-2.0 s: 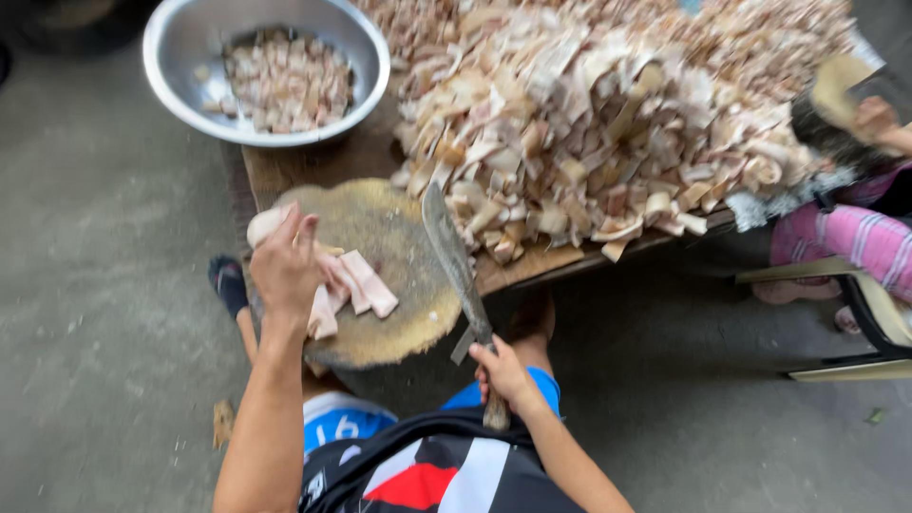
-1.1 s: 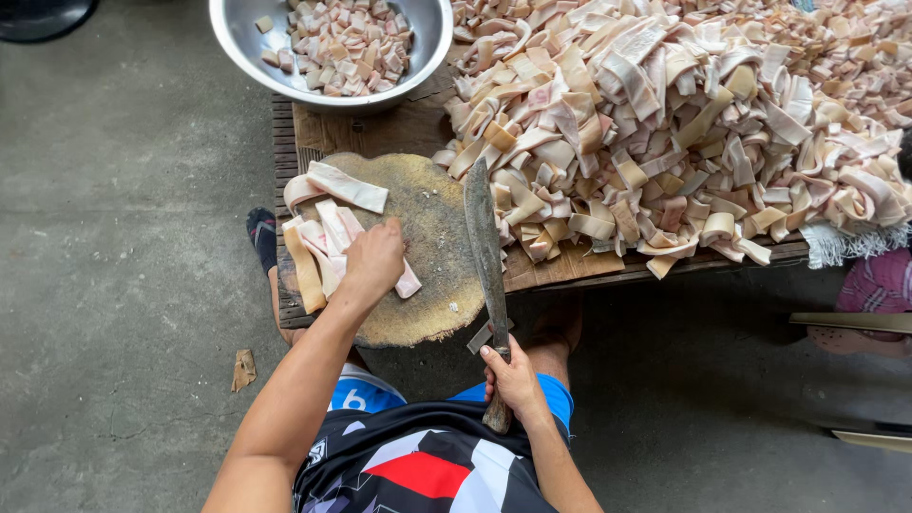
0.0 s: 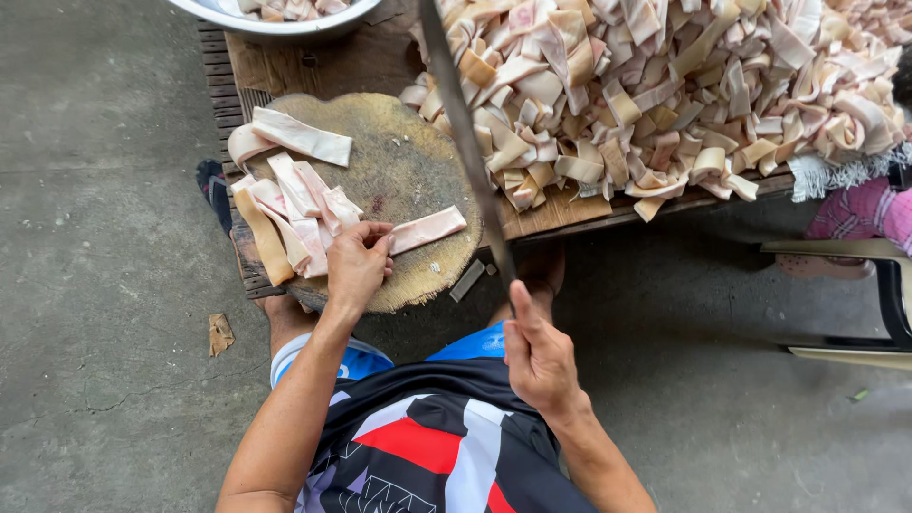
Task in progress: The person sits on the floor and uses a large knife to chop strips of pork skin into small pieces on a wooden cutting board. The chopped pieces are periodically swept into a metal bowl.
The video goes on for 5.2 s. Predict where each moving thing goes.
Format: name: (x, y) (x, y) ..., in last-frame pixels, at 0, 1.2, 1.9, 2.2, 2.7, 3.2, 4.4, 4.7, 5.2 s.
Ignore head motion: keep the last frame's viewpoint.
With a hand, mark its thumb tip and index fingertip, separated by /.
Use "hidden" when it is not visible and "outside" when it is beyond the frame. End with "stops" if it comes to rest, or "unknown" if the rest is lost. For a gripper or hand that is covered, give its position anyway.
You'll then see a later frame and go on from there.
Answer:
large machete knife: (477, 178) (431, 196) (422, 242) (425, 205) (518, 223) (536, 258) (482, 263) (487, 248) (463, 220)
pink pork skin strip: (425, 231) (427, 230) (434, 240) (430, 232) (448, 223) hidden hidden hidden hidden
wide white pork skin strip: (302, 137) (302, 137) (302, 137) (302, 137) (302, 137) (302, 137) (366, 127) (448, 229) (427, 244)
left hand: (390, 237)/(391, 229) (392, 242)/(395, 235) (395, 240)/(397, 237) (396, 241)/(396, 238) (455, 219)/(408, 199) (444, 207)/(442, 200) (356, 147)/(348, 148) (424, 235)/(423, 229) (393, 259)/(387, 249)
right hand: (509, 328)/(521, 286) (476, 327)/(479, 289) (456, 332)/(457, 291) (465, 336)/(470, 296) (524, 336)/(539, 290) (543, 343)/(553, 301) (498, 331)/(502, 293) (500, 331)/(504, 291) (488, 312)/(493, 273)

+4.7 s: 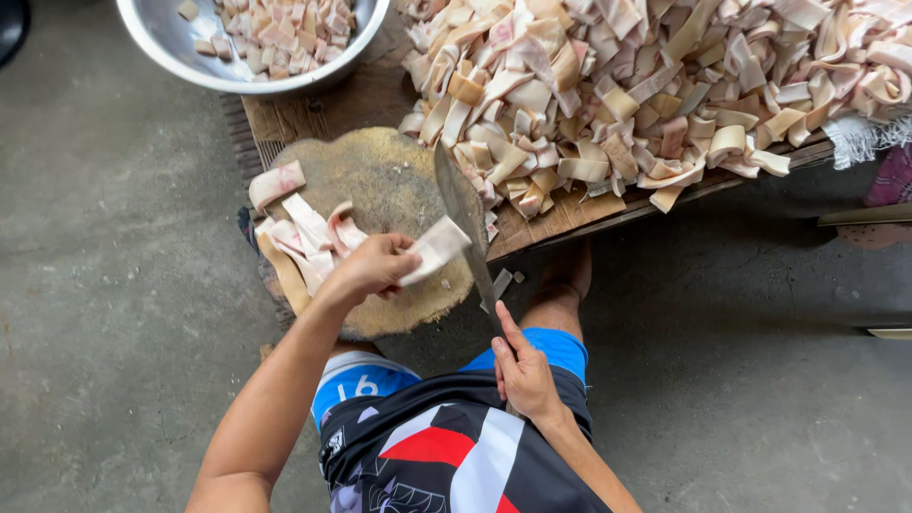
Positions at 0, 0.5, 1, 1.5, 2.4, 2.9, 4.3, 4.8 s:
large machete knife: (476, 264) (447, 240) (451, 237) (438, 244) (402, 260) (400, 233) (490, 264) (481, 270)
wide white pork skin strip: (432, 251) (416, 267) (408, 266) (405, 271) (401, 267) (400, 265) hidden hidden
left hand: (414, 257)/(416, 251) (389, 283)/(383, 273) (378, 280)/(375, 269) (380, 280)/(380, 265) (388, 275)/(386, 262) (388, 270)/(372, 251) outside (368, 238)/(367, 214)
right hand: (494, 343)/(496, 304) (479, 326)/(480, 288) (485, 317)/(482, 279) (472, 325)/(472, 287) (437, 334)/(429, 296) (450, 343)/(446, 304) (511, 337)/(513, 297) (502, 334)/(503, 294)

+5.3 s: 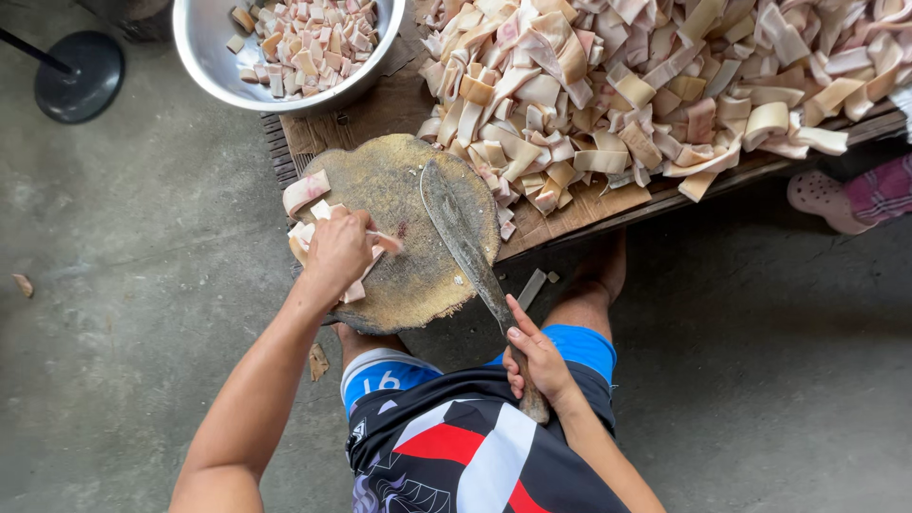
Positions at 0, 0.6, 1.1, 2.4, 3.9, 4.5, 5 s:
large machete knife: (484, 282) (459, 243) (455, 210) (451, 241) (428, 263) (436, 239) (438, 247)
narrow pork skin strip: (380, 241) (443, 262) (433, 270) (425, 262) hidden hidden hidden
pink pork skin strip: hidden (361, 228) (361, 228) (361, 228) (428, 279) (429, 270) (434, 278)
left hand: (379, 237)/(374, 231) (424, 265)/(425, 259) (417, 280)/(416, 274) (417, 266)/(417, 260) (406, 301)/(386, 280) (397, 295)/(385, 293) (396, 289)/(398, 285)
right hand: (513, 331)/(509, 297) (490, 331)/(490, 290) (493, 331)/(494, 291) (482, 334)/(486, 291) (472, 336)/(464, 298) (479, 336)/(475, 296) (478, 336)/(473, 297)

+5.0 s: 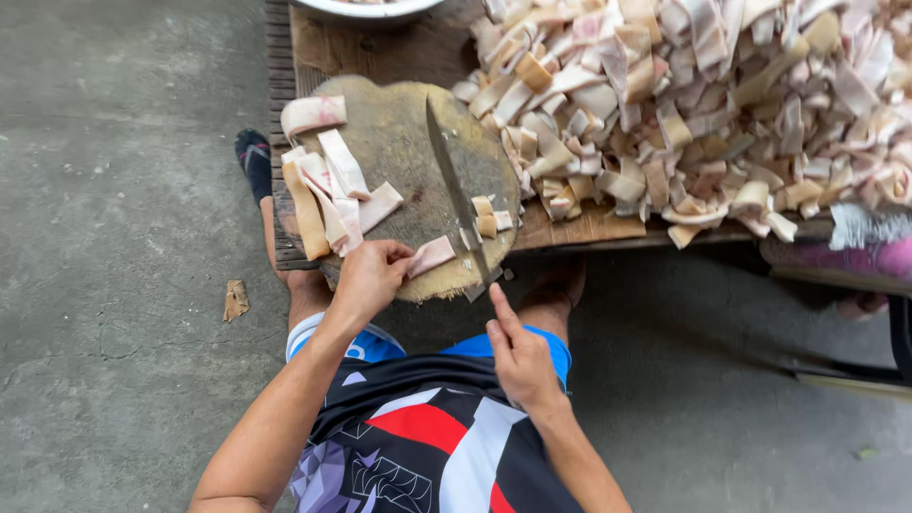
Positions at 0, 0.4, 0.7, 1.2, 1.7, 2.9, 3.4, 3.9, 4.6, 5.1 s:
large machete knife: (470, 231) (437, 246) (466, 204) (510, 226) (468, 267) (449, 217) (450, 218) (440, 217) (423, 260) (511, 245)
pink pork skin strip: (430, 256) (431, 255) (436, 255) (458, 239) hidden hidden hidden hidden hidden hidden
pale pork skin strip: (378, 207) (378, 207) (378, 207) (378, 207) (387, 215) (431, 257) (424, 259) (424, 261) (422, 262) hidden
left hand: (407, 262)/(408, 258) (411, 259)/(408, 259) (410, 256)/(409, 256) (444, 242)/(438, 220) (377, 207)/(380, 193) (404, 261)/(402, 256) (403, 260)/(401, 250) (402, 260)/(401, 254) (400, 261)/(392, 251) (423, 195)/(416, 178)
right hand: (491, 332)/(495, 291) (465, 335)/(469, 294) (490, 346)/(500, 305) (508, 342)/(526, 298) (488, 352)/(491, 312) (481, 345)/(486, 305) (481, 346)/(487, 306) (471, 346)/(477, 306) (454, 343)/(457, 302) (518, 356)/(532, 311)

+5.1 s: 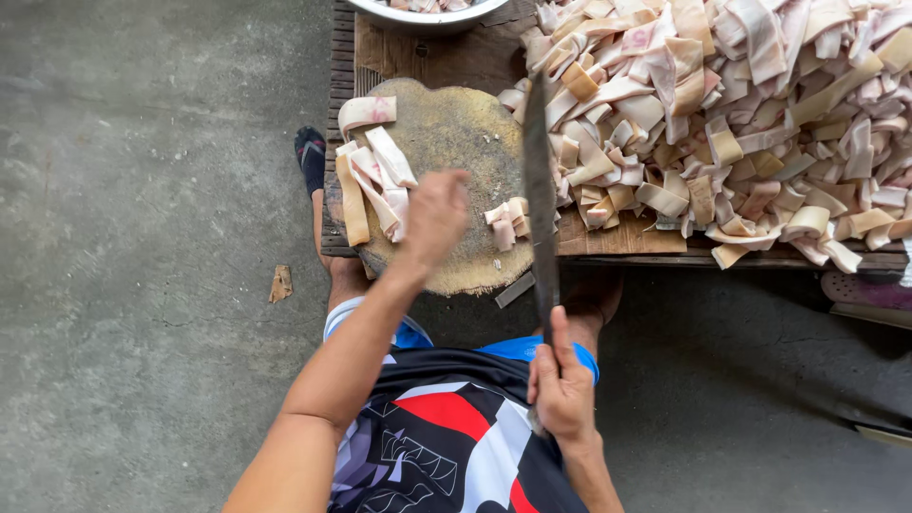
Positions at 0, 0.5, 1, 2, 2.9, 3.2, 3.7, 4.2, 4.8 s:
large machete knife: (543, 242) (524, 247) (512, 250) (516, 206) (479, 219) (455, 232) (580, 212) (592, 256) (550, 275)
white pork skin strip: (390, 157) (388, 142) (447, 198) (461, 259) (455, 257) (461, 254) hidden hidden hidden
bunch of chopped pork skin pieces: (509, 221) (509, 221) (509, 221) (509, 221) (509, 221) (509, 221) (507, 223) (485, 224) (429, 61)
left hand: (462, 187)/(458, 172) (413, 162)/(391, 143) (445, 209)/(443, 203) (437, 264)/(434, 258) (440, 260)/(438, 252) (442, 258)/(436, 246) (527, 253)/(519, 205) (517, 243)/(510, 219) outside/(439, 27)
right hand: (539, 352)/(557, 309) (531, 333)/(540, 296) (519, 333)/(527, 296) (523, 337)/(538, 297) (499, 329)/(509, 288) (482, 331)/(486, 290) (562, 336)/(589, 294) (571, 356)/(595, 318) (549, 346)/(561, 313)

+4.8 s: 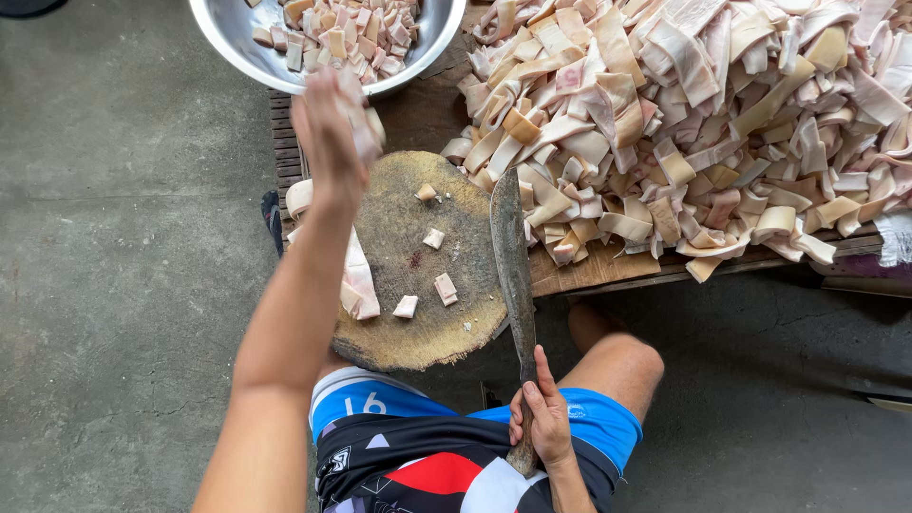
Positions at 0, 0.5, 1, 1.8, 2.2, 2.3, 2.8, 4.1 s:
large machete knife: (520, 311) (516, 299) (512, 297) (511, 301) (515, 300) (518, 295) (525, 305) (472, 255)
long pork skin strip with red marks: (299, 197) (299, 197) (299, 197) (299, 197) (299, 197) (302, 190) (317, 153) (428, 303)
few small pork skin pieces: (430, 271) (430, 271) (441, 289) (366, 152) hidden hidden hidden hidden
left hand: (323, 72)/(344, 99) (433, 137)/(429, 129) (455, 290)/(436, 274) (358, 107)/(374, 133) (367, 81)/(360, 100) (365, 147)/(353, 139) (329, 167)/(327, 155) (390, 320)/(389, 306)
right hand: (529, 386)/(538, 347) (528, 376)/(538, 337) (523, 379)/(534, 338) (526, 372)/(534, 332) (532, 366)/(538, 326) (538, 362)/(541, 322) (543, 366)/(535, 332) (497, 379)/(505, 342)

